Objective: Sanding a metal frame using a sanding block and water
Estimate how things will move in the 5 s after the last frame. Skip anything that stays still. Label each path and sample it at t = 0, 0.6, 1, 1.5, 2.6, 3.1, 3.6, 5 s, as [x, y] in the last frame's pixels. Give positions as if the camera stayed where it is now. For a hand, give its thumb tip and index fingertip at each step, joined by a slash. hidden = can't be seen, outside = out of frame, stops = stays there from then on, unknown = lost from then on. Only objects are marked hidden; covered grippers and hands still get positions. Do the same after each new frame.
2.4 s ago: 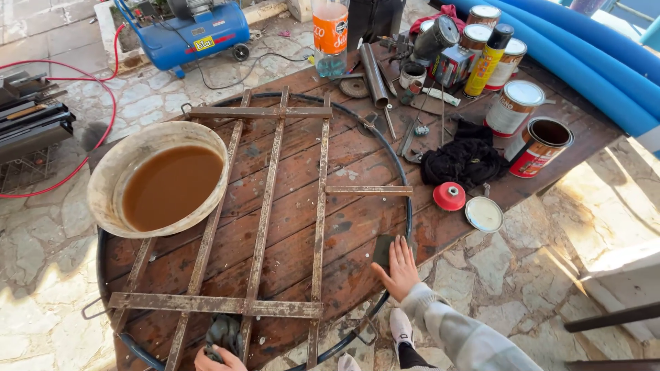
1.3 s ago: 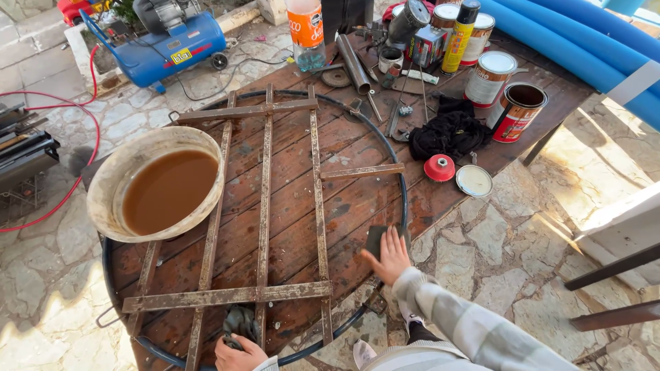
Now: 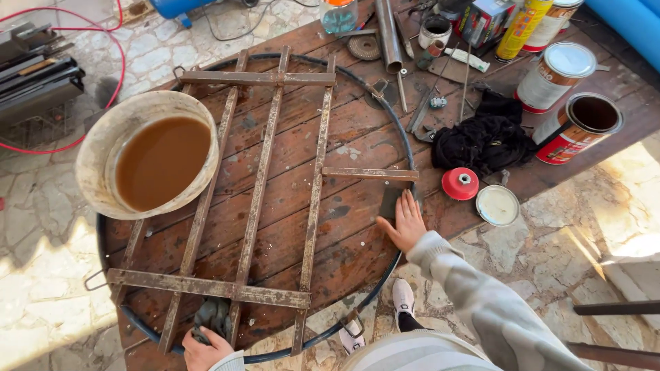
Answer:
dark sandpaper sheet: [395, 203] [390, 220] [394, 219] [394, 197] [386, 241] [390, 230] [389, 230] [390, 221]
right hand: [378, 220]/[398, 196] [373, 238]/[392, 212] [373, 238]/[395, 211] [376, 215]/[398, 189] [369, 265]/[387, 232] [378, 255]/[393, 223] [377, 250]/[391, 220] [368, 237]/[394, 218]

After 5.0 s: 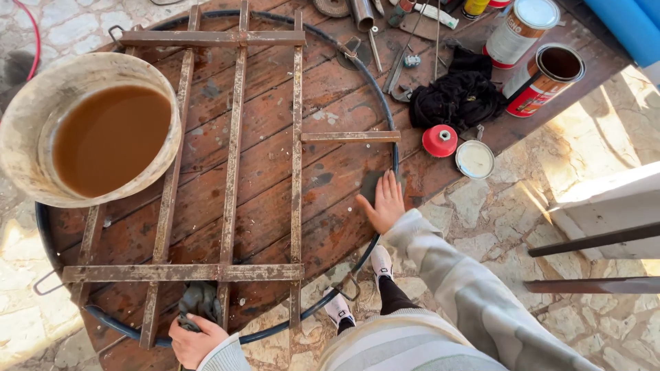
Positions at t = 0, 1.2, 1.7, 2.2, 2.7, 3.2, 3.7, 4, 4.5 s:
dark sandpaper sheet: [376, 188] [381, 170] [379, 167] [383, 156] [463, 156] [471, 146] [481, 148] [500, 141] [515, 154]
gray-green rag: [199, 305] [204, 297] [262, 263] [321, 228] [383, 192] [374, 195] [340, 251] [350, 239] [368, 193]
right hand: [356, 205]/[379, 184] [364, 185]/[383, 166] [364, 191]/[380, 160] [386, 169]/[386, 153] [481, 154]/[476, 147] [488, 148]/[482, 142] [502, 149]/[495, 147] [522, 143]/[516, 135] [539, 156]/[530, 151]

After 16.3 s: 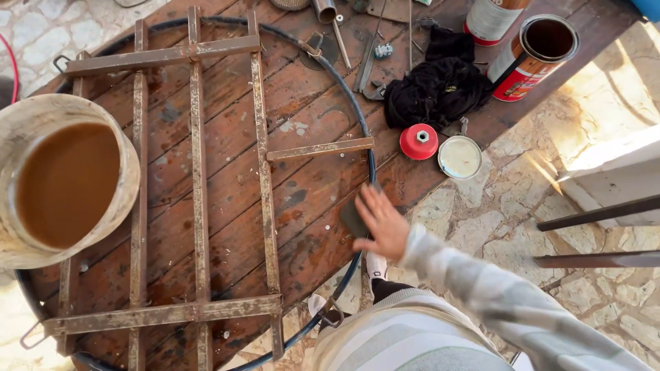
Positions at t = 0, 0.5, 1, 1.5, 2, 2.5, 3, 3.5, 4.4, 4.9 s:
dark sandpaper sheet: [359, 213] [354, 257] [354, 219] [356, 197] [345, 287] [366, 219] [363, 242] [368, 186] [350, 234] [356, 204]
right hand: [351, 250]/[352, 201] [362, 291]/[346, 238] [364, 248]/[350, 205] [362, 235]/[352, 189] [367, 305]/[346, 262] [375, 259]/[359, 210] [383, 268]/[358, 221] [377, 223]/[363, 181] [355, 269]/[357, 220] [356, 224]/[361, 184]

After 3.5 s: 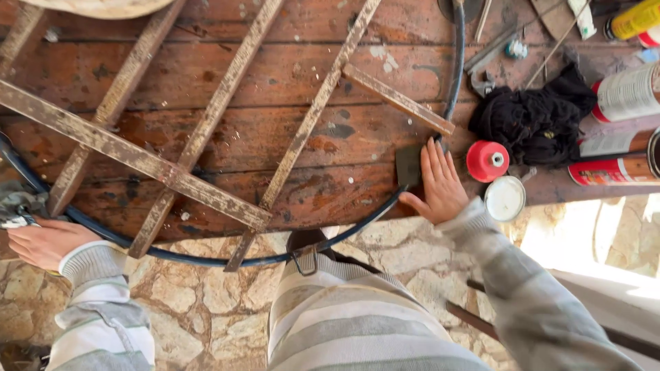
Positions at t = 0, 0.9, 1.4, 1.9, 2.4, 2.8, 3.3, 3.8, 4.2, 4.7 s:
dark sandpaper sheet: [415, 165] [371, 198] [392, 174] [390, 178] [341, 234] [356, 221] [346, 232] [337, 225] [337, 228] [344, 220]
gray-green rag: [21, 204] [4, 200] outside [4, 204] [1, 198] [5, 199] [6, 197] [8, 203] [9, 196] [4, 201]
left hand: [34, 221]/[9, 227] [29, 213]/[0, 221] [30, 219]/outside [29, 213]/outside [29, 213]/outside [41, 212]/[8, 221] [43, 209]/[22, 217] [47, 213]/[24, 218] [47, 206]/[24, 212] [43, 211]/[26, 216]
right hand: [395, 204]/[413, 156] [355, 232]/[386, 189] [379, 191]/[413, 159] [376, 209]/[404, 168] [345, 282]/[347, 223] [337, 285]/[349, 222] [306, 281]/[328, 233] [314, 285]/[325, 225] [294, 284]/[324, 232] [331, 280]/[333, 232]

